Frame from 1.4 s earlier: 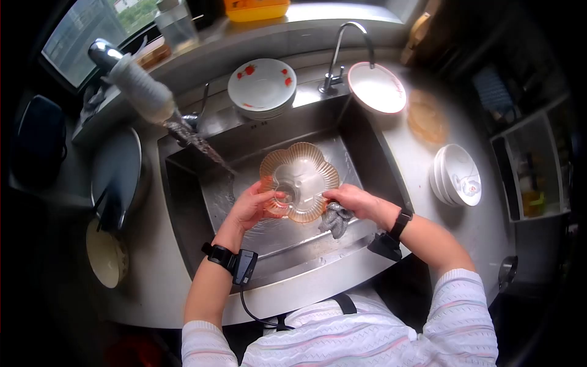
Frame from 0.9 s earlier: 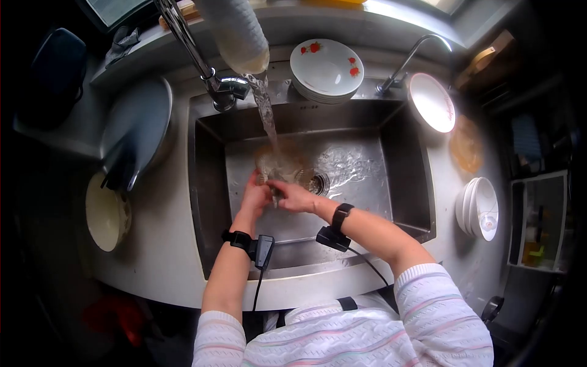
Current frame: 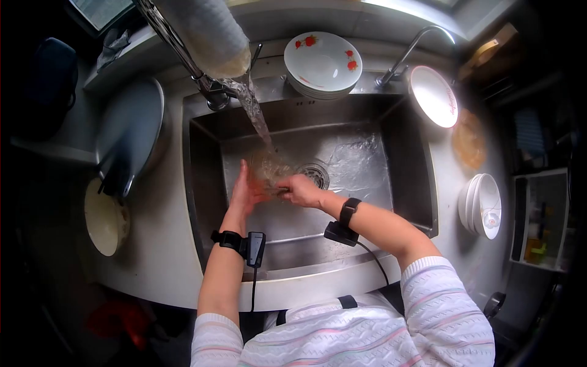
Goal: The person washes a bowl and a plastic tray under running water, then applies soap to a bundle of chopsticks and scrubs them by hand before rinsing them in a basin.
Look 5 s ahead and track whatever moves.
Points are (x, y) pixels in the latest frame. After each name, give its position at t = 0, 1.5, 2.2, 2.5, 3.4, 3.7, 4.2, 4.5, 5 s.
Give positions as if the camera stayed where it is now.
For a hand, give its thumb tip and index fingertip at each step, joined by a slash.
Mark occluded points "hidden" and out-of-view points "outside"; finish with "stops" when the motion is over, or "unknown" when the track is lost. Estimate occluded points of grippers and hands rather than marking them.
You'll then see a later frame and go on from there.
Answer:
amber scalloped glass bowl: (270, 171) (286, 175) (298, 175) (350, 155) (474, 143) (473, 129) stops
grey dishcloth: (281, 191) (316, 183) (359, 154) (384, 138) (454, 158) (455, 155) (445, 150) (438, 146) (438, 146)
chrome faucet lever: (254, 62) (254, 62) (254, 62) (254, 62) (236, 54) (61, 61) stops
round metal basin: (131, 131) (131, 131) (131, 131) (131, 131) (131, 131) (131, 131) (131, 131) (146, 126) (143, 131)
left hand: (247, 160)/(259, 166) (272, 167)/(268, 163) (278, 217)/(280, 198) (260, 170)/(259, 145) (252, 98)/(257, 68) (218, 181)/(218, 156) (84, 175)/(85, 162) (90, 150)/(90, 138) (97, 139)/(101, 131)
right hand: (282, 195)/(277, 186) (311, 169)/(313, 174) (323, 167)/(317, 154) (388, 157)/(388, 141) (479, 151)/(469, 150) (450, 158)/(462, 151) (437, 156)/(436, 149) (161, 164)/(176, 156) (153, 126)/(155, 127)

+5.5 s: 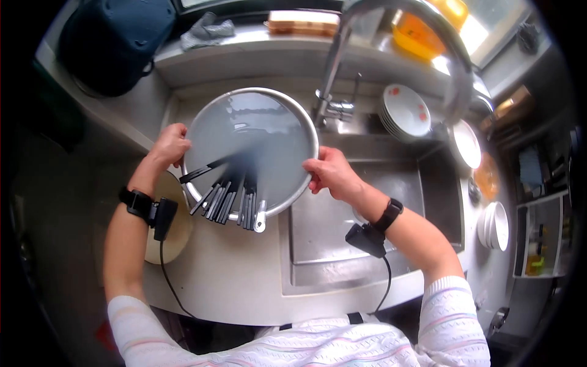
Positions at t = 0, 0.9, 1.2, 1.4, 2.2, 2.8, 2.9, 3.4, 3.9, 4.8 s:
round metal basin: (250, 152) (261, 167) (253, 163) stops
bundle of black chopsticks: (230, 190) (245, 202) (244, 201) (238, 200) (246, 155) (241, 139) (242, 148) (233, 192) (247, 176) (240, 150)
left hand: (187, 142)/(189, 138) (202, 157)/(204, 155) (199, 157)/(200, 153) (196, 156)/(197, 150) (247, 178)/(245, 169) (250, 163)/(255, 156) (248, 170)/(249, 167) (233, 194)/(230, 196) (233, 209)/(227, 198) (236, 166)/(250, 156)
right hand: (306, 162)/(305, 162) (310, 172)/(315, 174) (300, 169)/(303, 173) (300, 169)/(305, 175) (269, 147)/(272, 155) (219, 114)/(221, 124) (236, 97)/(233, 111) (247, 153)/(249, 162) (276, 100)/(270, 117) (225, 139)/(221, 125)

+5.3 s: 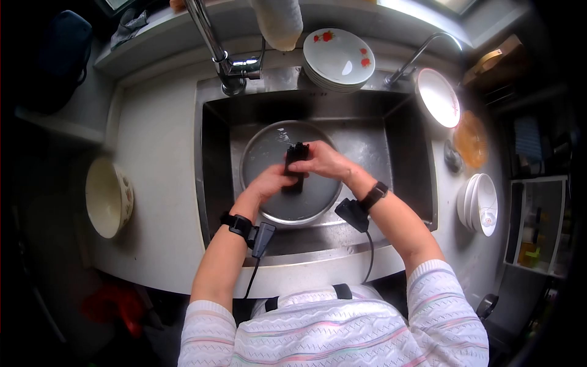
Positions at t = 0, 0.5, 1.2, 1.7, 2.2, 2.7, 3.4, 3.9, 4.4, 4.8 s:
bundle of black chopsticks: (295, 168) (327, 160) (285, 174) (293, 184) (340, 202) (484, 192) (510, 195) (438, 186) (315, 180) (325, 186)
yellow dish soap jug: outside outside outside (507, 83) (478, 173) (476, 154) stops
left hand: (300, 181)/(305, 172) (317, 204)/(314, 200) (284, 216)/(279, 217) (288, 226)/(283, 225) (332, 241)/(327, 239) (477, 220)/(475, 218) (504, 223)/(502, 221) (412, 227)/(409, 218) (308, 219)/(301, 211) (328, 222)/(317, 221)
right hand: (293, 165)/(289, 160) (354, 96)/(347, 116) outside (539, 59)/(531, 50) (508, 171)/(506, 165) (514, 156)/(517, 128) (508, 146)/(513, 122) (457, 152)/(446, 149) (316, 146)/(315, 152) (327, 137)/(327, 145)

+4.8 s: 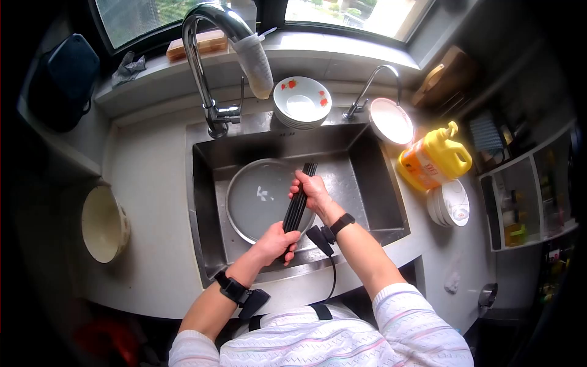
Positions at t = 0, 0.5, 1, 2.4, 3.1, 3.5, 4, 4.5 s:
bundle of black chopsticks: (297, 206) (308, 212) (307, 212) (304, 196) (253, 218) (255, 221) (273, 214) (290, 193)
left hand: (302, 232)/(294, 233) (309, 238)/(302, 238) (311, 225)/(316, 232) (294, 228)/(288, 218) (258, 236)/(254, 237) (263, 227)/(260, 230) (277, 232)/(277, 229) (288, 229)/(282, 223)
right hand: (296, 168)/(297, 174) (318, 161)/(317, 164) (324, 158)/(316, 167) (296, 183)/(299, 186) (268, 196)/(273, 196) (274, 198)/(277, 195) (273, 178)/(275, 182) (291, 147)/(291, 157)

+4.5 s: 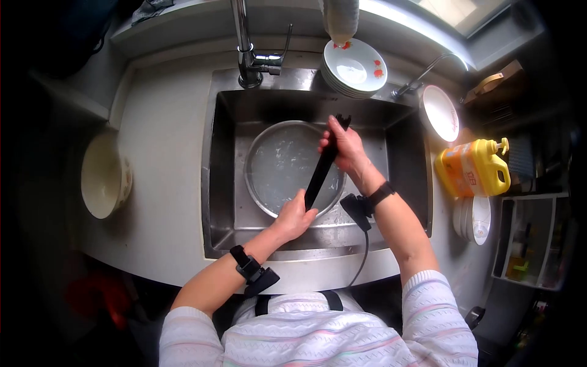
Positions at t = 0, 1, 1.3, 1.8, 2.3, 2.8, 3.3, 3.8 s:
bundle of black chopsticks: (323, 167) (257, 147) (269, 144) (271, 142) (301, 153) (298, 172) (296, 187) (288, 189)
left hand: (312, 207)/(306, 199) (248, 134)/(268, 130) (249, 134)/(274, 133) (243, 132)/(274, 134) (301, 148)/(293, 143) (292, 207)/(285, 198) (282, 219)/(277, 214) (288, 214)/(281, 210)
right hand: (334, 115)/(332, 126) (258, 137)/(265, 139) (268, 137)/(270, 135) (275, 141)/(277, 136) (289, 151)/(290, 149) (292, 151)/(293, 157) (317, 150)/(312, 150) (301, 139)/(300, 148)

